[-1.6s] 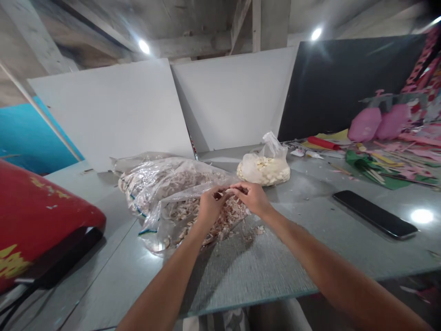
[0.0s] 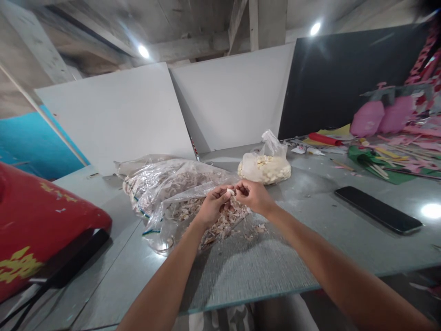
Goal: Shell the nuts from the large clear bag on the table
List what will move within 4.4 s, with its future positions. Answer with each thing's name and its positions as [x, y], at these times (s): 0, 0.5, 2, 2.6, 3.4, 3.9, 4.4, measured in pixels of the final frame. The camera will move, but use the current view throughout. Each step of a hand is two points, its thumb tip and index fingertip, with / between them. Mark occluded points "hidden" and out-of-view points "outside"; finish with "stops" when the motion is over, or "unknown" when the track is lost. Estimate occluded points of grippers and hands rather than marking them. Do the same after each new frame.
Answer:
small pale nut: [231, 192] [230, 189] [215, 188] [231, 189] [229, 188] [226, 186] [231, 189]
left hand: [232, 194]/[233, 189] [232, 190]/[229, 183] [216, 183]/[221, 181] [233, 193]/[233, 190] [229, 188]/[230, 187] [227, 188]/[226, 184] [231, 192]/[230, 189]
right hand: [238, 193]/[236, 194] [236, 191]/[235, 192] [239, 192]/[242, 196] [235, 189]/[231, 190] [242, 186]/[242, 186] [237, 187]/[232, 186] [238, 193]/[237, 196]

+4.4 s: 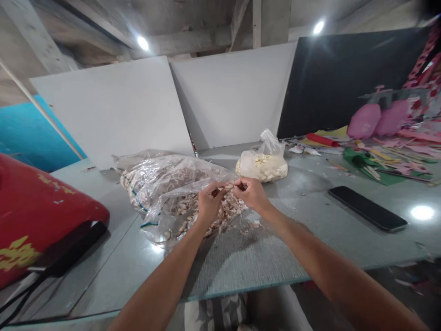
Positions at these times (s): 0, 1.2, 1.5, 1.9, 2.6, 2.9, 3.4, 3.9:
right hand: [235, 189]/[234, 192] [228, 186]/[230, 185] [230, 186]/[229, 184] [231, 186]/[225, 186] [233, 191]/[230, 190] [239, 183]/[236, 183] [232, 186]/[226, 186] [235, 190]/[230, 190]

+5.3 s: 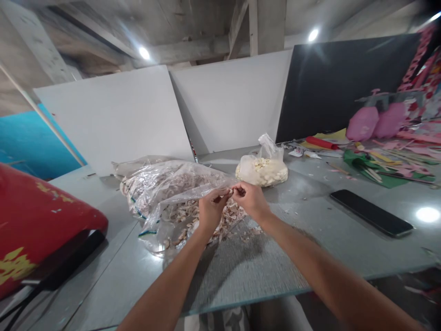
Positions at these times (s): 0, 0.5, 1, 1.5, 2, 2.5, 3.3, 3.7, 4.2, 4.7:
small pale nut: [231, 190] [222, 186] [229, 189] [230, 192] [228, 190] [217, 185] [224, 188] stops
left hand: [230, 195]/[230, 192] [222, 187]/[221, 187] [228, 193]/[227, 191] [230, 193]/[229, 192] [230, 193]/[229, 185] [218, 187]/[216, 183] [227, 192]/[225, 183] [229, 192]/[227, 185] [229, 193]/[228, 186] [227, 191]/[224, 180]
right hand: [235, 192]/[230, 190] [237, 185]/[235, 188] [233, 194]/[226, 190] [236, 191]/[231, 189] [235, 189]/[231, 190] [240, 189]/[231, 188] [231, 191]/[226, 187] [232, 194]/[226, 192] [234, 196]/[230, 197] [244, 183]/[238, 182]

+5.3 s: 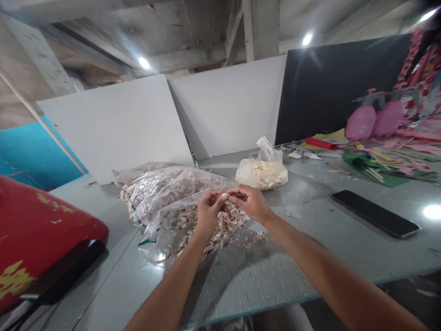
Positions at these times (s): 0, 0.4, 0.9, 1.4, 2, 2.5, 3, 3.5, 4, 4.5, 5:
small pale nut: [225, 196] [228, 196] [226, 195] [225, 193] [237, 190] [243, 173] hidden hidden hidden hidden hidden
small pale nut: hidden hidden hidden hidden hidden hidden hidden hidden [211, 211] [233, 194] [233, 194]
left hand: [226, 196]/[223, 194] [229, 199]/[228, 193] [227, 196]/[225, 192] [226, 196]/[224, 191] [228, 198]/[226, 193] [228, 199]/[227, 192] [227, 229]/[230, 225] [181, 243]/[187, 239] [207, 213]/[210, 208] [232, 196]/[231, 192] [229, 200]/[231, 196]
right hand: [229, 198]/[226, 194] [234, 193]/[231, 199] [233, 191]/[235, 198] [233, 194]/[229, 196] [236, 191]/[237, 200] [241, 177]/[241, 176] [231, 193]/[227, 198] [223, 217]/[225, 224] [217, 213]/[215, 209] [233, 193]/[235, 195] [231, 196]/[234, 200]

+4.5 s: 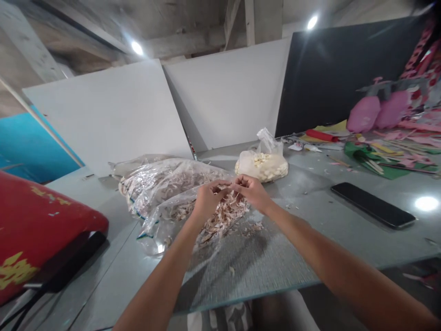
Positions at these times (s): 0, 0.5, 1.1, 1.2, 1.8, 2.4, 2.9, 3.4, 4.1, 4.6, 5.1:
small pale nut: [232, 186] [232, 186] [225, 185] [227, 186] [230, 187] [232, 188] [229, 188] [231, 190] [227, 185] [222, 184] [226, 189]
left hand: [232, 188]/[230, 184] [229, 192]/[230, 188] [226, 188]/[224, 181] [227, 189]/[225, 183] [228, 192]/[228, 188] [229, 193]/[230, 188] [227, 191]/[229, 186] [228, 193]/[231, 189] [225, 189]/[226, 184] [220, 186]/[220, 181] [225, 189]/[229, 187]
right hand: [233, 185]/[234, 187] [230, 188]/[234, 192] [232, 187]/[228, 186] [232, 186]/[227, 186] [233, 189]/[227, 189] [234, 191]/[229, 191] [232, 190]/[230, 194] [232, 194]/[231, 193] [232, 187]/[229, 187] [231, 188]/[231, 189] [228, 191]/[232, 192]

